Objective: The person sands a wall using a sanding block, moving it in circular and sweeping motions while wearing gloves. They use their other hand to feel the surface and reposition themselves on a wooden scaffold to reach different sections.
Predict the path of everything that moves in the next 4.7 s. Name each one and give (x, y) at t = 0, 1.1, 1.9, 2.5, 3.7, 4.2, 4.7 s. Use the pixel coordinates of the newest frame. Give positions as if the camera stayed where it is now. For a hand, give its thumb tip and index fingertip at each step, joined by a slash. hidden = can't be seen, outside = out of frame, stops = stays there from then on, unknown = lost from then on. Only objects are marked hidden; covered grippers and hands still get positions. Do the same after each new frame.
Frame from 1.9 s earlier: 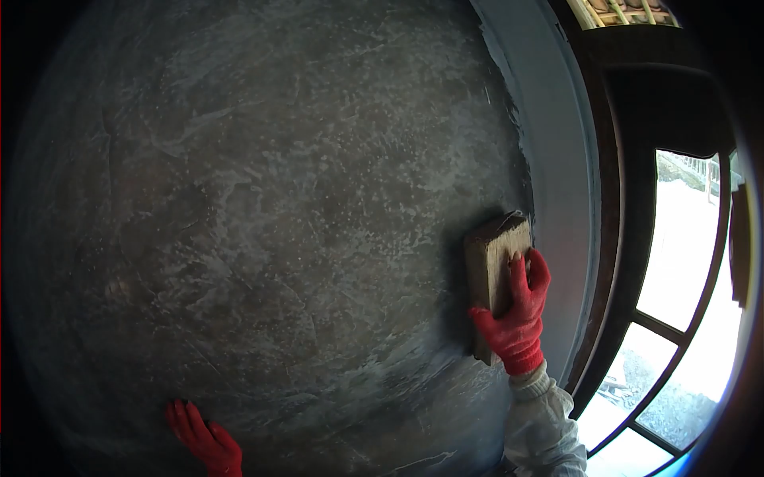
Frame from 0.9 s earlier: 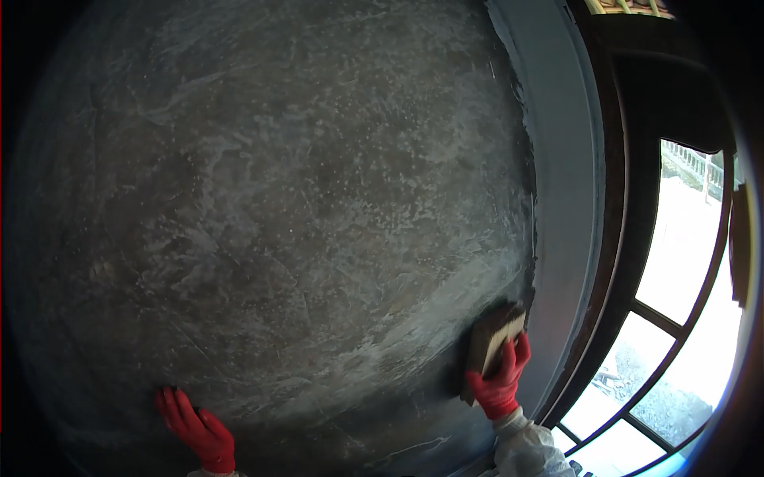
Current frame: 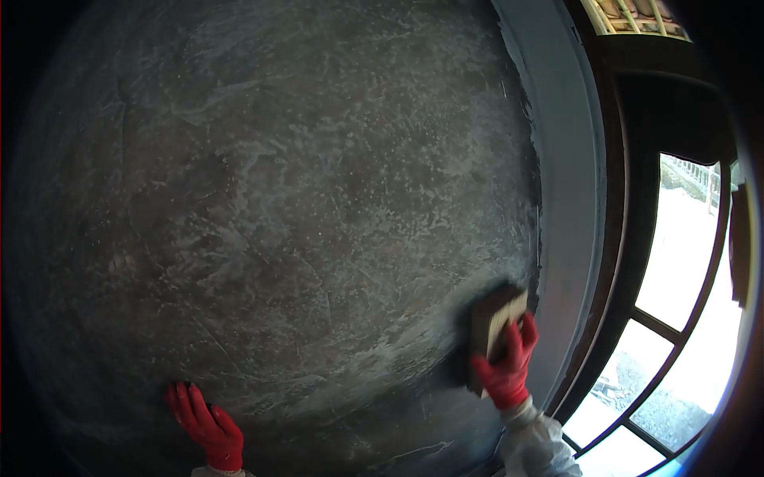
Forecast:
wooden sanding block: (497, 333) (487, 366) (491, 351) (483, 380) (498, 360) (522, 224) (521, 227)
right hand: (471, 357)/(511, 320) (466, 385)/(502, 360) (464, 379)/(502, 345) (463, 405)/(492, 379) (472, 388)/(504, 357) (501, 240)/(537, 189) (500, 237)/(532, 184)

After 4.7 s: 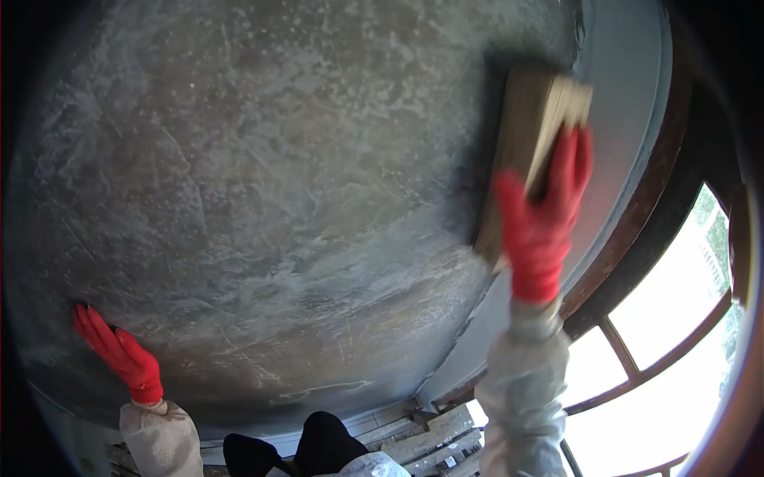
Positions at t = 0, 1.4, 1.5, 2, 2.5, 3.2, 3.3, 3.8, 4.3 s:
wooden sanding block: (534, 165) (543, 141) (548, 131) (513, 232) (452, 330) (449, 336) (462, 318) (481, 286) (543, 157)
right hand: (498, 166)/(569, 115) (518, 141)/(582, 98) (526, 129)/(587, 94) (485, 241)/(544, 207) (431, 339)/(471, 320) (427, 346)/(464, 327) (436, 331)/(479, 309) (451, 295)/(507, 271) (529, 149)/(587, 121)

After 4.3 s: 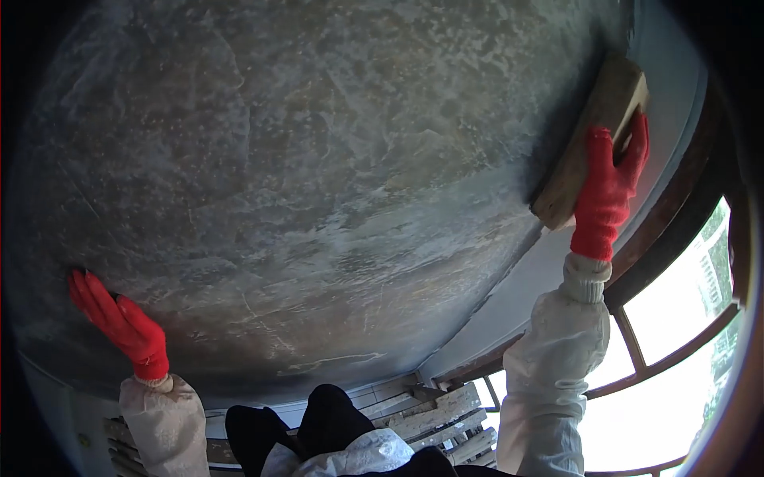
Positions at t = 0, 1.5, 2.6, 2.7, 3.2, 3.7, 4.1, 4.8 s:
wooden sanding block: (593, 141) (491, 216) (411, 277) (428, 204) (388, 325) (387, 327) (404, 233) (417, 249)
left hand: (118, 294)/(86, 263) (120, 293)/(90, 266) (122, 293)/(95, 263) stops
right hand: (584, 130)/(634, 115) (456, 224)/(534, 195) (369, 292)/(421, 268) (377, 234)/(456, 173) (361, 333)/(390, 327) (355, 332)/(395, 326) (352, 262)/(419, 205) (364, 266)/(443, 228)

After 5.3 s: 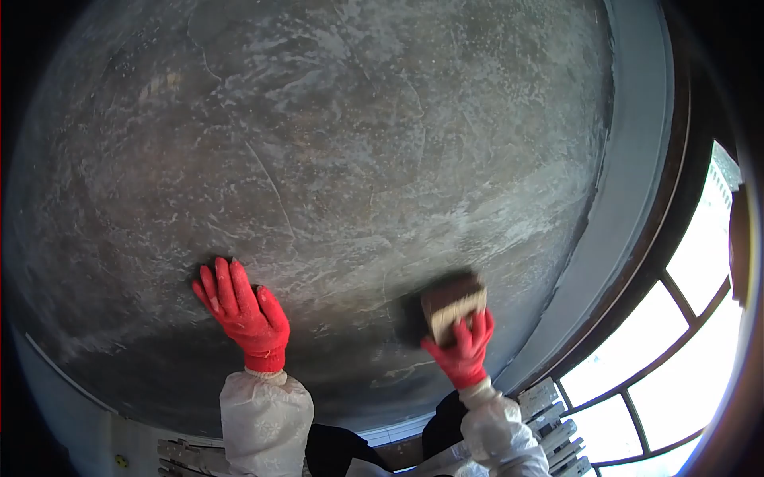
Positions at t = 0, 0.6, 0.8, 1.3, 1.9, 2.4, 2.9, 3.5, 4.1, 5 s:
wooden sanding block: (454, 311) (435, 331) (417, 214) (406, 323) (397, 331) (378, 323) (266, 229) (214, 235) (166, 240) (262, 361)
left hand: (260, 284)/(234, 257) (397, 390)/(376, 368) (419, 352)/(382, 325) (446, 324)/(431, 310) (416, 349)/(386, 346) (393, 350)/(368, 335) (318, 270)/(245, 249) (273, 267)/(193, 252) (218, 262)/(149, 250) (301, 361)/(249, 365)
right hand: (423, 338)/(456, 317) (409, 355)/(435, 338) (371, 266)/(422, 200) (399, 350)/(411, 326) (448, 395)/(448, 380) (440, 409)/(441, 395) (457, 406)/(456, 391) (455, 409)/(457, 392) (443, 417)/(443, 401) (406, 263)/(400, 222)

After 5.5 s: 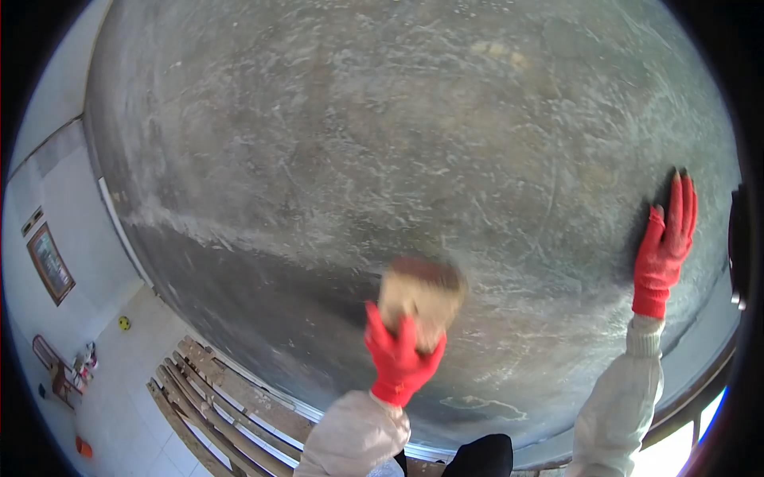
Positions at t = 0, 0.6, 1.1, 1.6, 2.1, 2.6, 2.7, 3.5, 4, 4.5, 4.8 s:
wooden sanding block: (419, 305) (377, 275) (327, 187) (312, 238) (322, 326) (337, 313) (362, 312) (558, 259) (596, 359) (687, 266) (613, 361)
left hand: (438, 332)/(409, 309) (403, 307)/(359, 279) (372, 224)/(310, 180) (349, 267)/(291, 233) (353, 335)/(307, 320) (376, 321)/(320, 304) (401, 321)/(343, 301) (504, 308)/(506, 249) (498, 176)/(515, 141) (501, 184)/(520, 160) (505, 158)/(523, 135)

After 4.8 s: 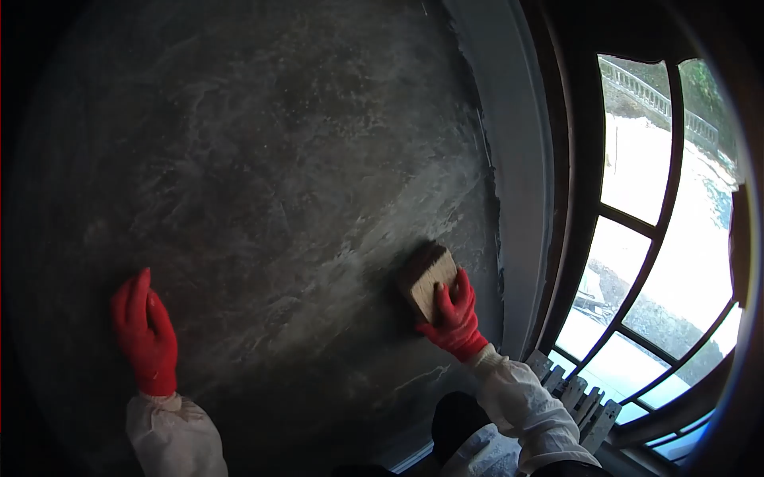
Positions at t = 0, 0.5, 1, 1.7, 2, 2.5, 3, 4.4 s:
wooden sanding block: (431, 286) (455, 239) (463, 123) (475, 134) (489, 272) (425, 195) (390, 229) (271, 236)
left hand: (145, 289)/(140, 264) (95, 228)/(86, 203) (89, 234)/(82, 209) (89, 234)/(81, 211) (92, 230)/(89, 206) stops
right hand: (417, 323)/(437, 280) (434, 277)/(463, 230) (446, 147)/(475, 94) (459, 157)/(488, 107) (472, 290)/(502, 258) (404, 233)/(433, 175) (377, 265)/(391, 203) (290, 292)/(255, 233)

